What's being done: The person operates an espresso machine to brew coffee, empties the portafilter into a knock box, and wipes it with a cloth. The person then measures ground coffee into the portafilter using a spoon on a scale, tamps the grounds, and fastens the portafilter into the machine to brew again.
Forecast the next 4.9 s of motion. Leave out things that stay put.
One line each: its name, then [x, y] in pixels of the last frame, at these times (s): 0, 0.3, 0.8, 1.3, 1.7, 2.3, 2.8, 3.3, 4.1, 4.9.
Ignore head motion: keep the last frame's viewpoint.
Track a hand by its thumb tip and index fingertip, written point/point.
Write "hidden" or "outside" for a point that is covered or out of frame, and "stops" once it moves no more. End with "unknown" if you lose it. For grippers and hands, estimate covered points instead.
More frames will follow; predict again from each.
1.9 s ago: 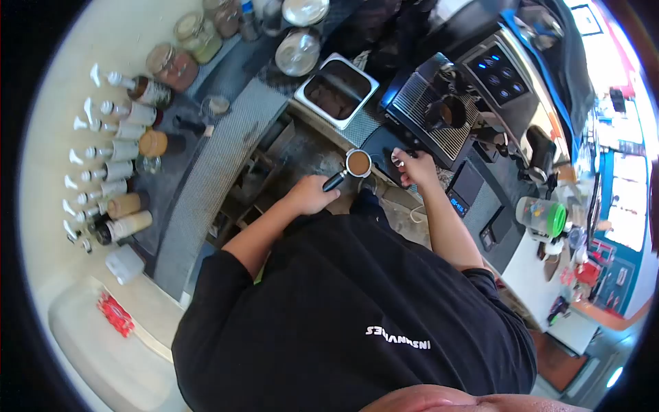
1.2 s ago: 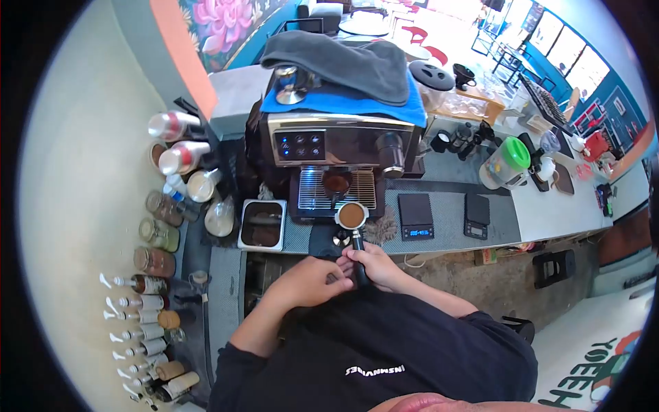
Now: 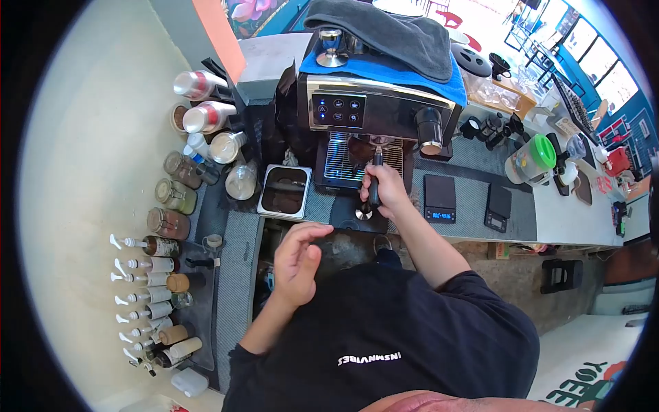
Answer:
portafilter with black handle: [378, 157] [372, 153] [332, 140] [383, 161] stops
black scale with blue display: [441, 198] [441, 198] [441, 198] [441, 198] [439, 191] [436, 197] [380, 194] [367, 181] stops
left hand: [316, 247]/[324, 230] [323, 244]/[326, 234] [336, 255]/[337, 247] [346, 231]/[347, 225] [353, 168]/[346, 166] [356, 164]/[359, 170] [368, 157]/[369, 163] [364, 163]/[366, 167] [352, 186]/[343, 176] [352, 188]/[343, 177]
right hand: [369, 166]/[368, 172] [365, 162]/[362, 167] [332, 130]/[329, 130] [370, 163]/[372, 166] [428, 200]/[462, 190] [424, 221]/[457, 205] [374, 213]/[404, 183] [355, 197]/[388, 173] [375, 203]/[391, 182] [376, 205]/[388, 182]

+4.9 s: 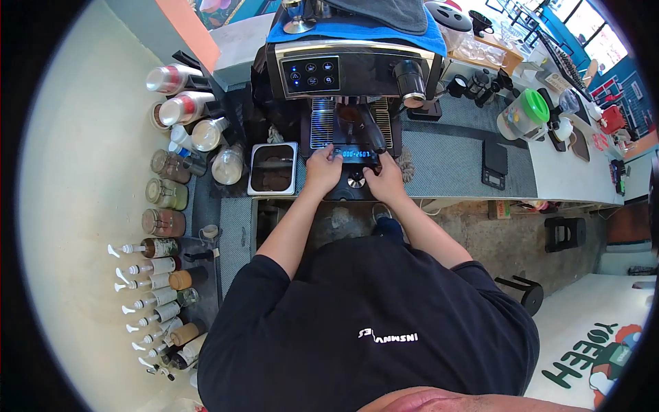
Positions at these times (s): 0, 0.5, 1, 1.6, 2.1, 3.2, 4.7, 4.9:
left hand: [339, 156]/[330, 146] [333, 158]/[325, 147] [309, 122]/[277, 107] [307, 82]/[265, 76] [308, 106]/[268, 89] [384, 186]/[381, 180] [459, 245]/[479, 226] [438, 266]/[450, 255]
right hand: [367, 170]/[377, 145] [375, 181]/[377, 153] [367, 184]/[369, 157] [345, 189]/[342, 163] [344, 183]/[339, 155] [426, 106]/[442, 92] [390, 190]/[391, 164] [386, 193]/[389, 165]

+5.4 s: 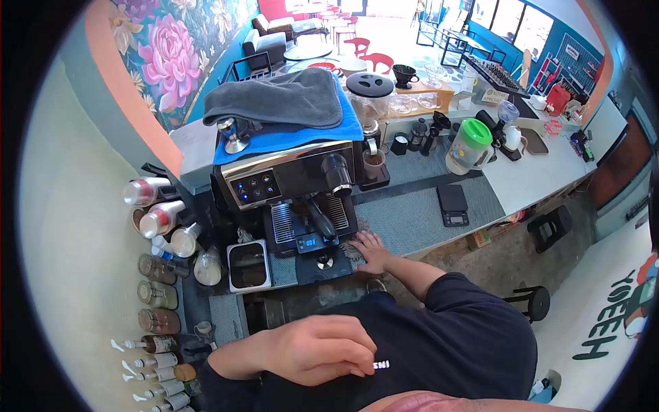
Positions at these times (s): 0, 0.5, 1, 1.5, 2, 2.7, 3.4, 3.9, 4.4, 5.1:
left hand: [365, 377]/[375, 366] [406, 368]/[417, 359] [415, 358]/[418, 347] [344, 312]/[343, 304] [325, 300]/[310, 276] [320, 296]/[309, 275] [321, 296]/[309, 276] [321, 297]/[310, 275] [322, 298]/[310, 275] [321, 289]/[308, 277]
right hand: [357, 269]/[351, 241] [363, 272]/[352, 240] [365, 270]/[350, 240] [368, 266]/[351, 240] [368, 266]/[350, 240] [369, 265]/[351, 241] [369, 265]/[350, 240] [368, 266]/[351, 240] [367, 268]/[351, 242] [365, 175]/[381, 155]

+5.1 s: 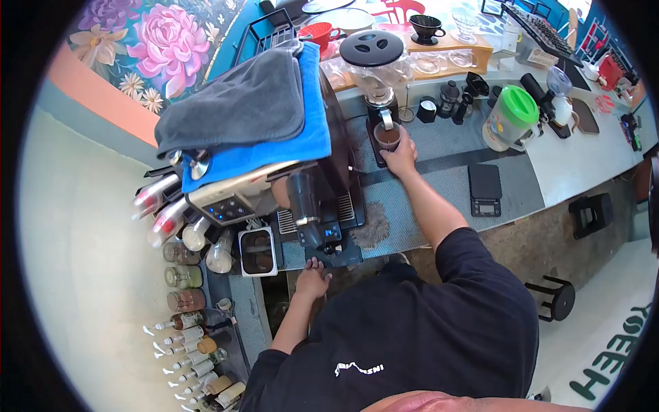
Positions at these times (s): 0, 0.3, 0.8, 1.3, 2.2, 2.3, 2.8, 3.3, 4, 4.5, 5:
left hand: [329, 275]/[319, 261] [332, 274]/[320, 265] [334, 271]/[320, 265] [337, 268]/[326, 257] [327, 264]/[318, 249] [331, 261]/[318, 249] [328, 275]/[319, 266] [331, 268]/[323, 261] [334, 273]/[325, 268] [326, 275]/[318, 264] [276, 255]/[281, 258]
right hand: [380, 152]/[400, 127] [380, 151]/[398, 129] [403, 141]/[409, 126] [400, 93]/[391, 85] [396, 88]/[387, 80] [396, 91]/[385, 83] [395, 87]/[386, 77] [390, 89]/[382, 79] [406, 146]/[409, 137] [405, 191]/[407, 185] [385, 224]/[386, 233]

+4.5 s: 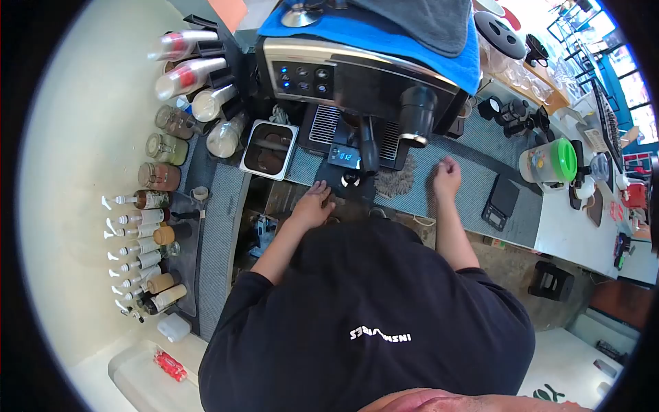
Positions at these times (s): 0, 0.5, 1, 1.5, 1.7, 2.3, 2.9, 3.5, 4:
left hand: [332, 203]/[327, 188] [307, 159]/[308, 164] [303, 93]/[259, 72] stops
right hand: [442, 162]/[446, 158] [411, 181]/[406, 190] stops

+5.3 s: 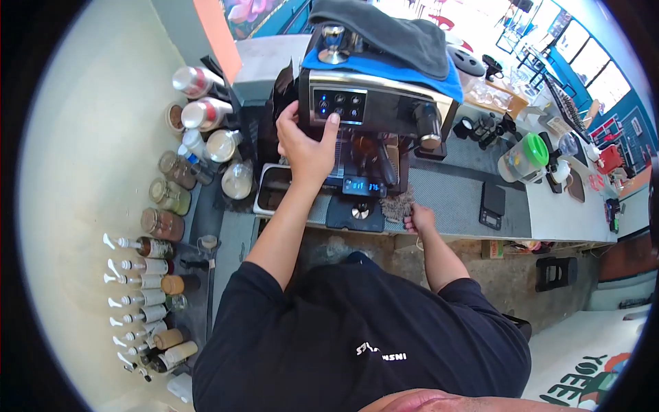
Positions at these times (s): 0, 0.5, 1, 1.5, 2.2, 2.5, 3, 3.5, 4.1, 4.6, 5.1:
black scale with blue display: [364, 176] [364, 176] [364, 176] [364, 176] [364, 176] [364, 176] [364, 176] [364, 176] [364, 176] [368, 179] [383, 181]
left hand: [335, 119]/[295, 104] [336, 118]/[298, 105] [334, 117]/[294, 103] [333, 119]/[296, 107] [334, 120]/[295, 105] [334, 119]/[294, 106] [335, 115]/[294, 104] [334, 116]/[292, 103] [329, 180]/[320, 168] [361, 161]/[354, 162] [378, 167]/[370, 175]
right hand: [412, 202]/[410, 211] [413, 202]/[411, 211] [412, 200]/[409, 209] [412, 203]/[410, 211] [412, 201]/[411, 211] [411, 203]/[410, 212] [412, 203]/[410, 211] [412, 203]/[409, 211] [397, 204]/[399, 203] [380, 189]/[383, 181] [385, 192]/[385, 182]

